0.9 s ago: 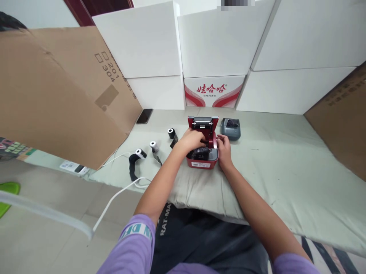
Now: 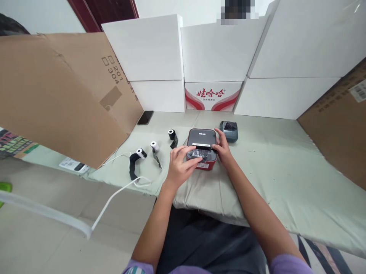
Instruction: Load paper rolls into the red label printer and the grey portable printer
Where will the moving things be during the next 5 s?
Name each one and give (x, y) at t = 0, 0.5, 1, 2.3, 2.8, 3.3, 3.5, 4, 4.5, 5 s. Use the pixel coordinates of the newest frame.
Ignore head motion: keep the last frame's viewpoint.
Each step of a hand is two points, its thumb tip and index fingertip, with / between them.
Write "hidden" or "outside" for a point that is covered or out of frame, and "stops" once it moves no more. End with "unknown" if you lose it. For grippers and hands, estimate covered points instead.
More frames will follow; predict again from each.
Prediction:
red label printer: (202, 149) (202, 150) (202, 150) (202, 150) (203, 150) (248, 148) (264, 145) (265, 139) stops
grey portable printer: (229, 131) (229, 131) (229, 131) (229, 131) (229, 131) (229, 131) (229, 131) (229, 131) (230, 129) (206, 147)
left hand: (196, 162)/(202, 160) (191, 146)/(191, 134) (190, 147)/(190, 134) (188, 148)/(189, 138) (191, 149)/(190, 136) unknown
right hand: (211, 145)/(213, 132) (212, 146)/(214, 129) (211, 146)/(213, 129) (214, 144)/(213, 133) (213, 147)/(213, 132) (263, 144)/(262, 129) (280, 142)/(277, 130) (281, 133)/(276, 127) (278, 146)/(279, 140) (236, 154)/(239, 148)

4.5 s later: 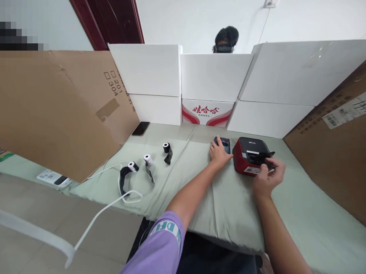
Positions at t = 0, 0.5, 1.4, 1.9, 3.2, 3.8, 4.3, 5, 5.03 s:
grey portable printer: (223, 145) (199, 163) stops
left hand: (232, 156)/(216, 137) (209, 174)/(190, 151) (203, 174)/(190, 159) (204, 174)/(190, 159) stops
right hand: (266, 166)/(267, 160) (228, 172)/(230, 166) (209, 160)/(215, 151) (210, 161)/(213, 155) (210, 161)/(211, 153) (207, 158)/(207, 150) (209, 156)/(208, 149) (200, 157)/(199, 157) (200, 158)/(199, 156)

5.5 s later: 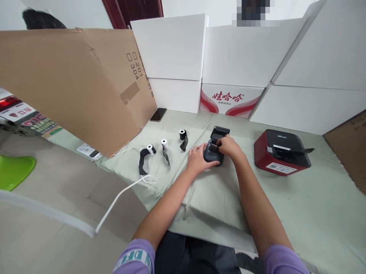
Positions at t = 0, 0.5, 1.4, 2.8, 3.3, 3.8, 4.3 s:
black paper roll with white end: (183, 135) (183, 135) (179, 132) (214, 143) (216, 144) hidden hidden
thin black paper roll: (214, 145) (204, 127) hidden (194, 137) stops
right hand: (219, 149)/(216, 146) (203, 129)/(203, 124) (179, 133)/(179, 129) (222, 145)/(217, 143) (222, 129)/(221, 125) (221, 144)/(220, 139) (222, 149)/(217, 143)

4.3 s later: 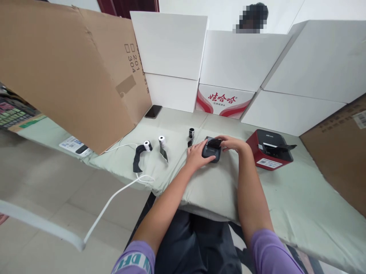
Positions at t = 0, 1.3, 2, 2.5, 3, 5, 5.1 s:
red label printer: (270, 150) (270, 150) (270, 150) (270, 150) hidden (217, 150) (217, 150)
grey portable printer: (212, 150) (212, 149) (237, 134) (235, 137) (239, 138) stops
left hand: (214, 157)/(207, 140) (213, 163)/(206, 145) (213, 164)/(207, 146) (212, 162)/(207, 146) (252, 157)/(246, 149) (206, 148)/(206, 144) (206, 147)/(206, 143)

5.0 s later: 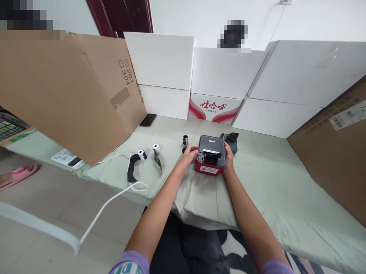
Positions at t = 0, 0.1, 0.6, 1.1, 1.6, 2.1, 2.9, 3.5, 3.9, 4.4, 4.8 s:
paper roll with long black printed tail: hidden hidden (209, 155) (209, 155) (211, 152) (210, 143) (170, 149) (176, 148) stops
white paper roll with grey tail: (156, 149) (156, 149) (156, 149) (156, 149) (156, 149) (156, 149) (156, 150) (156, 150) (166, 120) (199, 128) (211, 143)
left hand: (199, 154)/(199, 150) (199, 154)/(199, 149) (198, 154)/(198, 150) (200, 153)/(197, 155) (207, 152)/(212, 151) (205, 144)/(207, 138) (178, 135)/(175, 130) (159, 149)/(156, 148) (164, 123)/(163, 122) (197, 130)/(195, 128) (210, 142)/(206, 140)

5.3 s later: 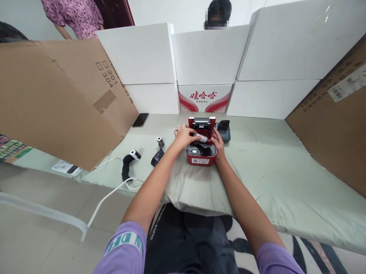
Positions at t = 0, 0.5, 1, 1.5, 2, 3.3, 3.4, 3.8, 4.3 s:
left hand: (202, 137)/(197, 134) (202, 138)/(199, 136) (199, 133)/(200, 135) (196, 127)/(203, 123) (191, 142)/(203, 143) (199, 141)/(201, 142) (199, 140)/(201, 143) (190, 135)/(193, 130) (191, 140)/(191, 128)

